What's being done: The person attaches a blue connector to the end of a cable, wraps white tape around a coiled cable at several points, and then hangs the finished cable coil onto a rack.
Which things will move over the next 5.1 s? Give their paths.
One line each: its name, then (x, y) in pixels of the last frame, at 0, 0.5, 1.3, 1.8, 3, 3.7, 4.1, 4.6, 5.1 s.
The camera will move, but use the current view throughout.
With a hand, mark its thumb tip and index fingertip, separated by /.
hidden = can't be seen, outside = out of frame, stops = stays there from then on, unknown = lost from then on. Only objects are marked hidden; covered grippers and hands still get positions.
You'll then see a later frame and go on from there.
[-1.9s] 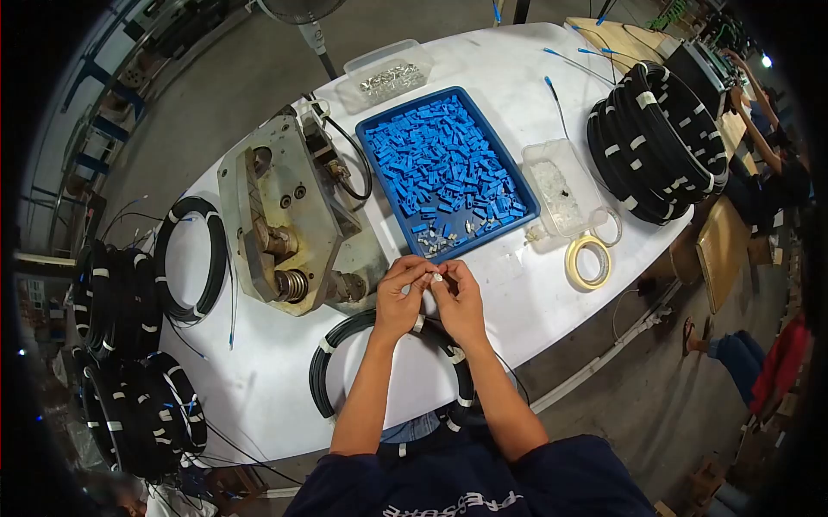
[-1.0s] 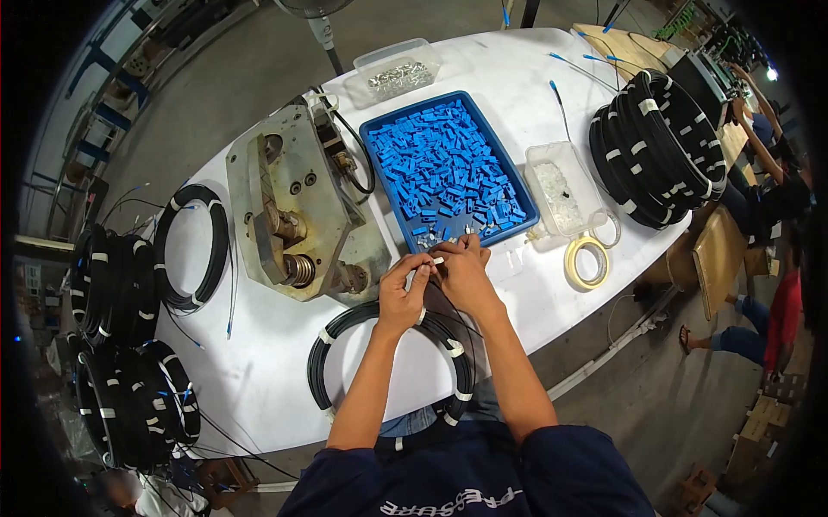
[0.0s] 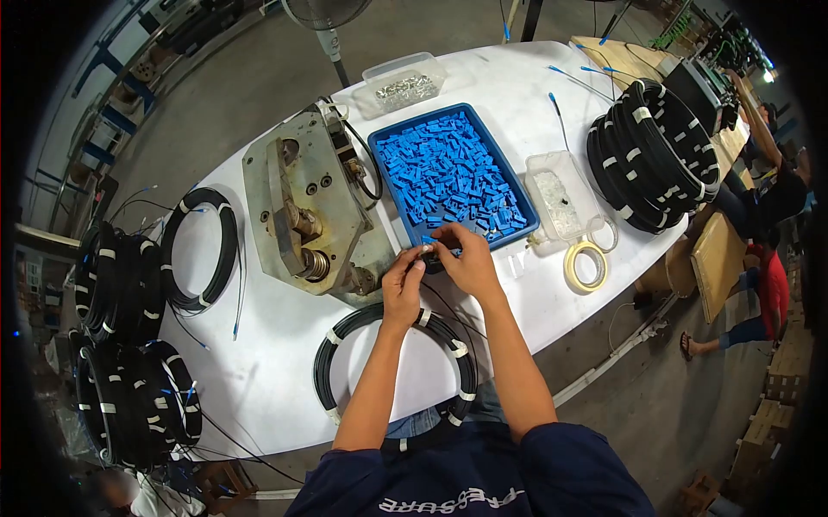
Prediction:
blue connector housing: (430, 240) (437, 253) (432, 265) (444, 279) (449, 284) (444, 279) (449, 273) (448, 269) (439, 269)
left hand: (418, 263)/(426, 252) (425, 266)/(430, 257) (423, 267)/(433, 259) (425, 281)/(440, 266) (428, 282)/(443, 263) (428, 284)/(442, 267) (434, 279)/(440, 266) (437, 275)/(437, 274) (428, 273)/(428, 273)
right hand: (438, 241)/(436, 234) (443, 260)/(438, 241) (439, 272)/(434, 252) (448, 285)/(454, 257) (451, 290)/(460, 262) (450, 286)/(454, 261) (447, 284)/(450, 266) (448, 273)/(449, 263) (438, 273)/(442, 265)

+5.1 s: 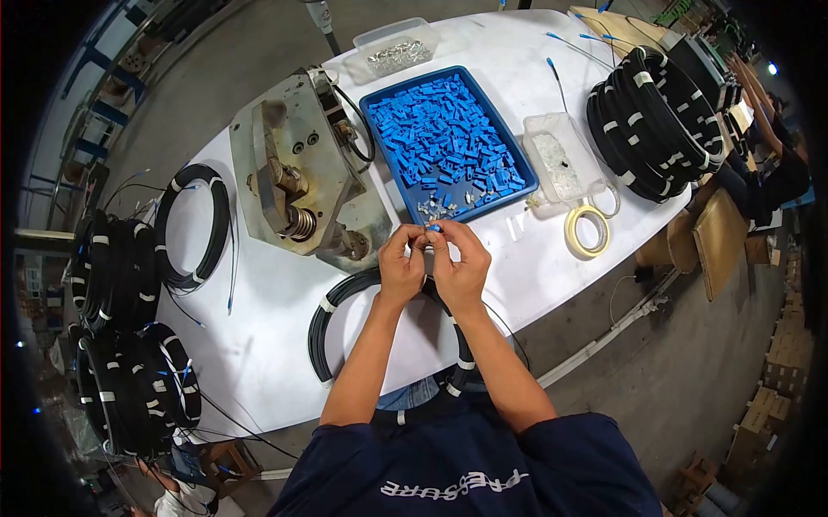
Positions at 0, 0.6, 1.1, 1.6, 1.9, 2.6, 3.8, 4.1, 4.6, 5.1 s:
black cable coil with white tape bands: (391, 343) (387, 341) (389, 344) (390, 347) (391, 347) (381, 350) stops
blue connector housing: (433, 227) (433, 226) (443, 227) (444, 232) (443, 230) (377, 284) (371, 299) stops
left hand: (423, 234)/(423, 234) (424, 232)/(425, 233) (437, 236)/(435, 229) (438, 239)/(441, 230) (436, 237)/(440, 234) (377, 286)/(379, 280) (363, 304)/(363, 294) (361, 302)/(364, 294) (374, 306)/(376, 293) (373, 304)/(373, 294)
right hand: (433, 232)/(436, 224) (433, 230)/(434, 224) (453, 223)/(448, 221) (477, 218)/(469, 216) (471, 215)/(466, 211) (393, 293)/(388, 275) (383, 299)/(385, 294) stops

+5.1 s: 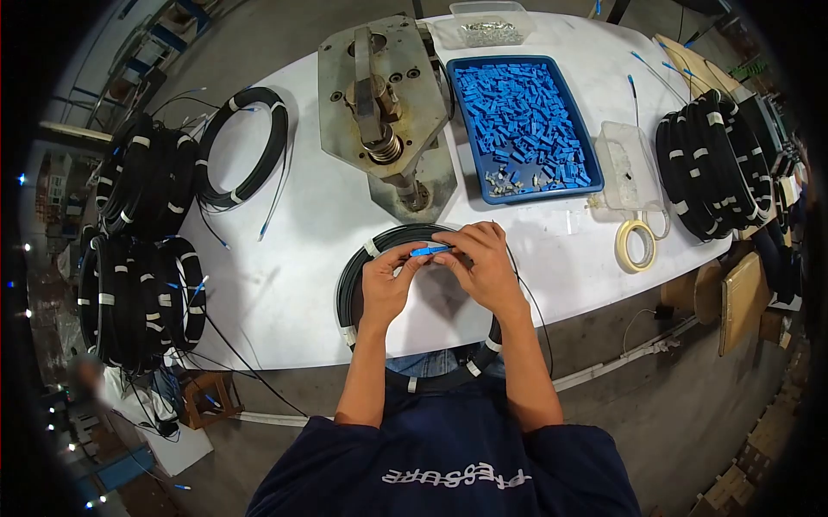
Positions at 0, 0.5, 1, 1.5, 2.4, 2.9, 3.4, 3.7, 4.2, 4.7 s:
black cable coil with white tape bands: (419, 305) (422, 305) (423, 305) (424, 304) (422, 304) (427, 303) (439, 304) (466, 307) (500, 291) (528, 267)
blue connector housing: (420, 252) (425, 250) (424, 251) (428, 251) (431, 248) (444, 235) (508, 221) (599, 218) (634, 216) (616, 208)
left hand: (425, 257)/(426, 247) (422, 259)/(421, 243) (428, 259)/(427, 246) (433, 258)/(433, 246) (436, 255)/(435, 243) (449, 243)/(448, 232) (508, 230)/(508, 213) (594, 229)/(597, 214) (631, 219)/(630, 214) (611, 213)/(612, 207)
right hand: (439, 257)/(441, 247) (447, 254)/(448, 248) (446, 255)/(448, 248) (450, 251)/(453, 245) (452, 248)/(454, 247) (461, 238)/(464, 232) (502, 227)/(492, 221) (589, 223)/(579, 221) (622, 220)/(620, 224) (612, 216)/(615, 218)

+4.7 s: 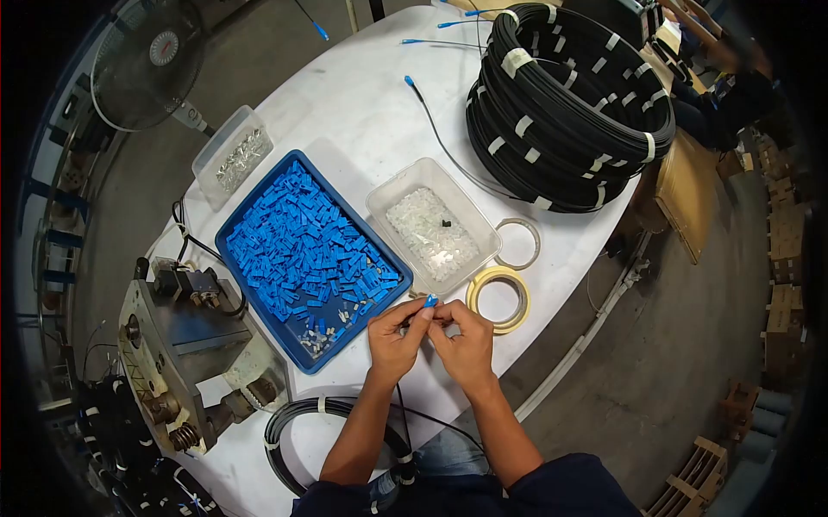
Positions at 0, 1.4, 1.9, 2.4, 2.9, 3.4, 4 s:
black cable coil with white tape bands: (339, 456) (335, 452) (334, 454) (329, 452) (326, 451) stops
blue connector housing: (431, 301) (424, 296) (423, 294) (419, 292) (416, 298) stops
small clear dust cap: hidden hidden hidden (426, 270) (420, 283) (416, 294) (415, 298)
left hand: (427, 312)/(429, 300) (422, 304)/(420, 288) (420, 302)/(420, 291) (414, 301)/(416, 290) (412, 307)/(413, 296) stops
right hand: (427, 318)/(434, 316) (440, 266)/(441, 256) (436, 260)/(437, 255) (432, 266)/(426, 259) (429, 287)/(420, 273) (420, 297)/(420, 283) (423, 293)/(422, 279)

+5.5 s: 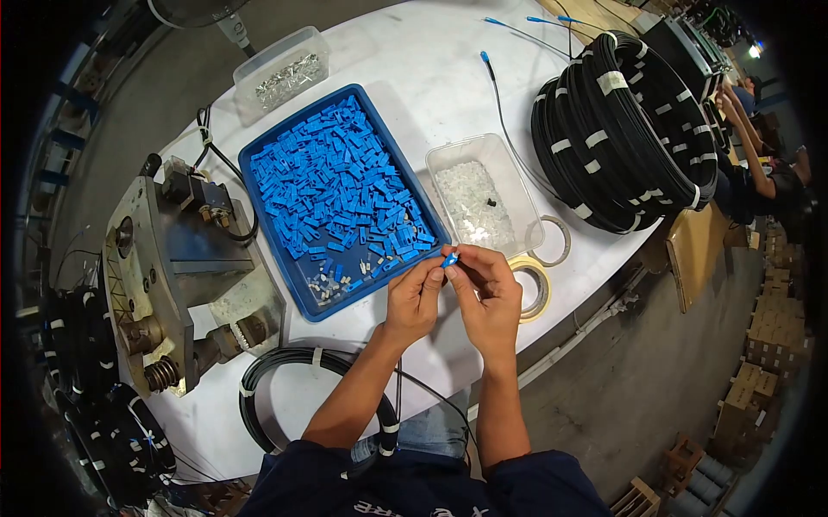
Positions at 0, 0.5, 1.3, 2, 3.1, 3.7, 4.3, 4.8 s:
black cable coil with white tape bands: (318, 411) (318, 410) (318, 425) (297, 442) (296, 439) (294, 435) (198, 475) (205, 452)
blue connector housing: (450, 260) (443, 262) (444, 271) (270, 350) (230, 381) hidden hidden (165, 463)
small clear dust cap: (455, 255) (448, 254) (448, 264) (262, 348) hidden hidden hidden hidden
left hand: (438, 269)/(446, 258) (433, 269)/(442, 259) (432, 277)/(442, 269) (278, 357)/(290, 347) (279, 401)/(256, 380) (256, 388)/(244, 374) (169, 470)/(145, 461) (201, 450)/(164, 438)
right hand: (449, 270)/(458, 249) (443, 274)/(450, 250) (440, 296)/(455, 261) (330, 347)/(327, 339) (292, 397)/(266, 369) (337, 405)/(333, 377) (216, 465)/(190, 449) (238, 452)/(199, 442)

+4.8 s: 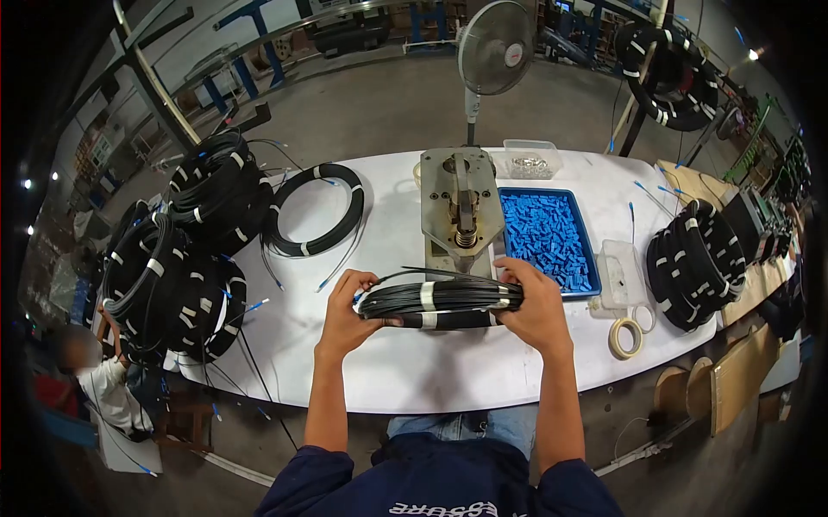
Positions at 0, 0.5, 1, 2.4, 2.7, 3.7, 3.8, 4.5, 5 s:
blue connector housing: (357, 296) (351, 286) (351, 282) (298, 276) (335, 255) (270, 187) (272, 193) (292, 239) (314, 263)
left hand: (398, 315)/(376, 281) (399, 302)/(379, 278) (389, 298)/(343, 249) (433, 296)/(423, 251) (438, 286)/(419, 262) (400, 249)/(396, 266) (401, 249)/(397, 266) (411, 256)/(403, 269) (419, 257)/(412, 266)
right hand: (495, 303)/(498, 268) (479, 308)/(493, 266) (506, 297)/(505, 268) (503, 280)/(500, 269) (500, 278)/(501, 269) (471, 258)/(473, 256) (466, 267)/(470, 258) (451, 282)/(449, 274) (462, 284)/(459, 280)

